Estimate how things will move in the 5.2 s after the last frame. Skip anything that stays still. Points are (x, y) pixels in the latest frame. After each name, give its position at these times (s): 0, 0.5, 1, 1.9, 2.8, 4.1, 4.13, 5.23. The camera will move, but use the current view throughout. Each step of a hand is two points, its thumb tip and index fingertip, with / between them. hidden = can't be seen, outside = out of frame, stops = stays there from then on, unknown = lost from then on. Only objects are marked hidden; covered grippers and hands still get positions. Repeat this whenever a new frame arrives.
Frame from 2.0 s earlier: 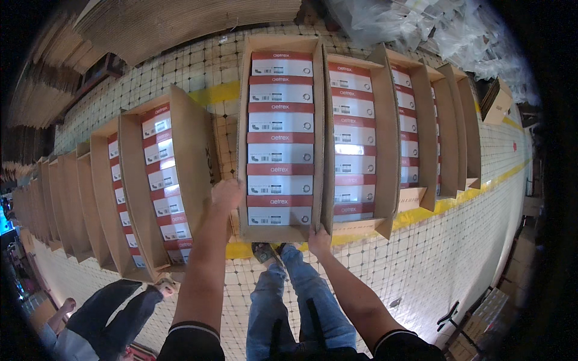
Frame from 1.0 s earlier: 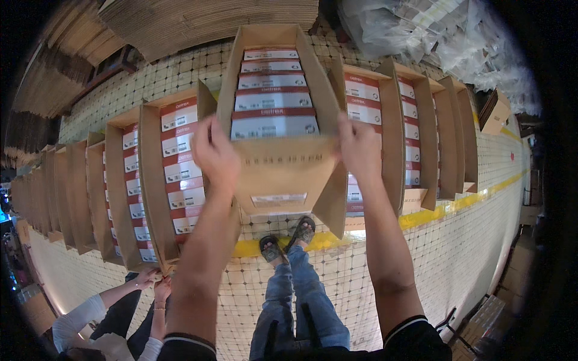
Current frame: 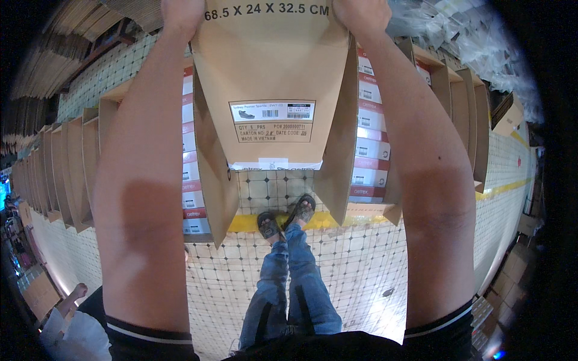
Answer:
open cardboard carton of shoe boxes: (271, 81) (272, 80) (277, 106) (282, 158) (281, 151) (282, 133) (282, 132) (283, 122)
left hand: outside outside (227, 150)/(226, 127) (254, 192)/(250, 192) (254, 194)/(249, 195) (255, 199)/(249, 199) stops
right hand: outside outside (349, 138)/(347, 121) (320, 200)/(328, 195) (319, 203)/(326, 199) stops

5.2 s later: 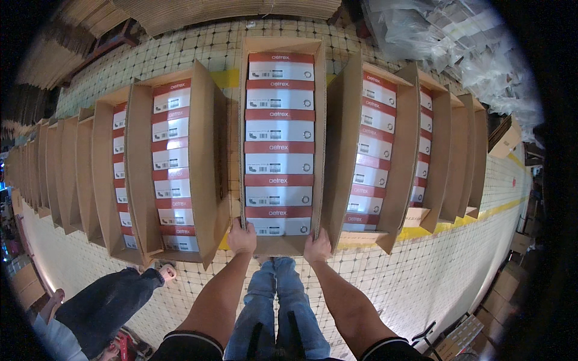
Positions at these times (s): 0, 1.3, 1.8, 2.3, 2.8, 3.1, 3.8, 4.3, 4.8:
open cardboard carton of shoe boxes: (280, 146) (219, 164) stops
open cardboard carton of shoe boxes: (373, 153) (373, 153) (367, 156) (392, 143) (372, 116) (376, 117) (379, 164) (368, 173) (365, 180)
left hand: (249, 223)/(241, 220) (304, 273)/(300, 272) (321, 239)/(309, 241) (340, 218)/(327, 207) (407, 32)/(381, 26) (407, 35)/(383, 32) (341, 231)/(332, 229) (345, 235)/(341, 225) (344, 216)/(331, 208)
right hand: (311, 233)/(318, 229) (369, 253)/(368, 251) (362, 248)/(362, 256) (416, 220)/(415, 229) (478, 76)/(476, 85) (481, 78)/(475, 84) (395, 242)/(393, 242) (363, 236)/(367, 230) (395, 230)/(399, 221)

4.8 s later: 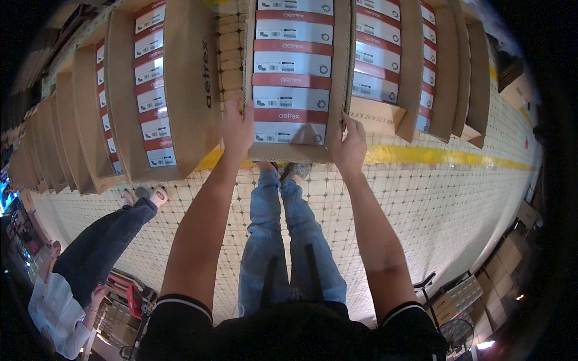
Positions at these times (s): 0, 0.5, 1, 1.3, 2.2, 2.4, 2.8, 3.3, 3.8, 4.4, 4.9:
open cardboard carton of shoe boxes: (292, 65) (291, 62) (291, 59) (291, 58) (290, 34) (291, 31) (291, 24) (292, 18) (296, 12) (289, 28) outside
left hand: (251, 104)/(240, 99) (246, 83)/(238, 90) (251, 87)/(241, 91) (248, 87)/(237, 89) (248, 89)/(238, 91) (249, 90)/(240, 93) (248, 90)/(238, 92) (249, 91)/(239, 93) (249, 92)/(241, 96) (212, 48)/(207, 51) (225, 128)/(224, 134)
right hand: (340, 126)/(346, 115) (332, 109)/(345, 89) (334, 109)/(348, 90) (334, 110)/(347, 91) (334, 112)/(347, 94) (334, 112)/(347, 94) (334, 113)/(346, 96) (332, 115)/(344, 98) (330, 115)/(342, 96) (320, 101)/(324, 97) (362, 145)/(370, 142)

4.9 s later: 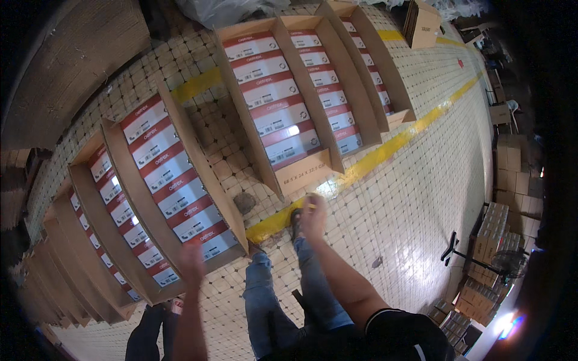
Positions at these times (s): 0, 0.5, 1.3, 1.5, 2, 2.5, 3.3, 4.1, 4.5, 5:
open cardboard carton of shoe boxes: (271, 101) (276, 98) (270, 90) (271, 90) (272, 90) (275, 95) (282, 118) (281, 127) stops
left hand: (199, 244)/(200, 248) (273, 198)/(264, 203) (226, 11)/(202, 18) (221, 11)/(199, 12) (219, 11)/(196, 15) (226, 43)/(205, 52) (264, 162)/(253, 162) (256, 152)/(246, 161) (248, 158)/(240, 169) (258, 157)/(253, 166)
right hand: (304, 202)/(310, 196) (333, 179)/(339, 190) (330, 1)/(336, 12) outside/(335, 12) outside/(335, 12) (334, 27)/(339, 40) (307, 170)/(309, 159) (314, 122)/(318, 117) (316, 122)/(319, 120) (318, 127)/(321, 119)

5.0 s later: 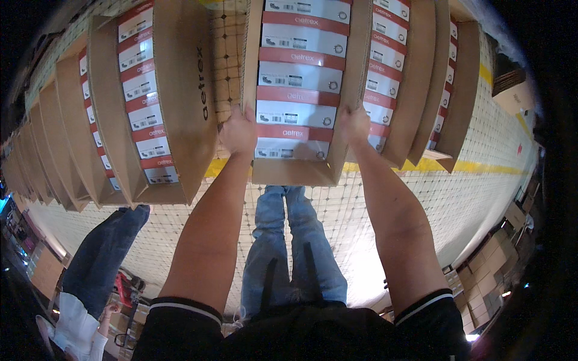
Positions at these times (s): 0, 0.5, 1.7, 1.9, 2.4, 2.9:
open cardboard carton of shoe boxes: (299, 81) (302, 81) (306, 49) (306, 49) (309, 44) (310, 45)
right hand: (344, 106)/(354, 99) (344, 107)/(351, 101) (343, 112)/(353, 103) (343, 114)/(352, 104) (341, 117)/(351, 106) (339, 118)/(349, 104)

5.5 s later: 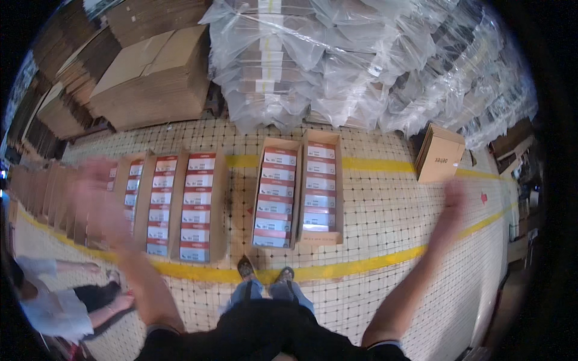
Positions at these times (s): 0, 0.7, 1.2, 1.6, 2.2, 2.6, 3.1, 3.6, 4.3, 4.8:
open cardboard carton of shoe boxes: (275, 194) (276, 192) (279, 174) (283, 174) (282, 173) (279, 177) (275, 200) (275, 203) (275, 199) (276, 198)
left hand: (191, 214)/(188, 189) (249, 247)/(245, 245) (261, 134)/(255, 138) (265, 126)/(259, 126) (265, 127)/(259, 127) (254, 194)/(251, 190) (256, 250)/(250, 244) (252, 231)/(246, 228) (254, 204)/(250, 206) (254, 207)/(249, 208)
right hand: (432, 211)/(439, 201) (290, 245)/(291, 251) (315, 143)/(318, 146) (317, 133)/(321, 134) (318, 134)/(321, 136) (305, 200)/(308, 205) (290, 250)/(295, 248) (292, 241)/(295, 251) (291, 245)/(296, 251) (291, 249)/(295, 252)

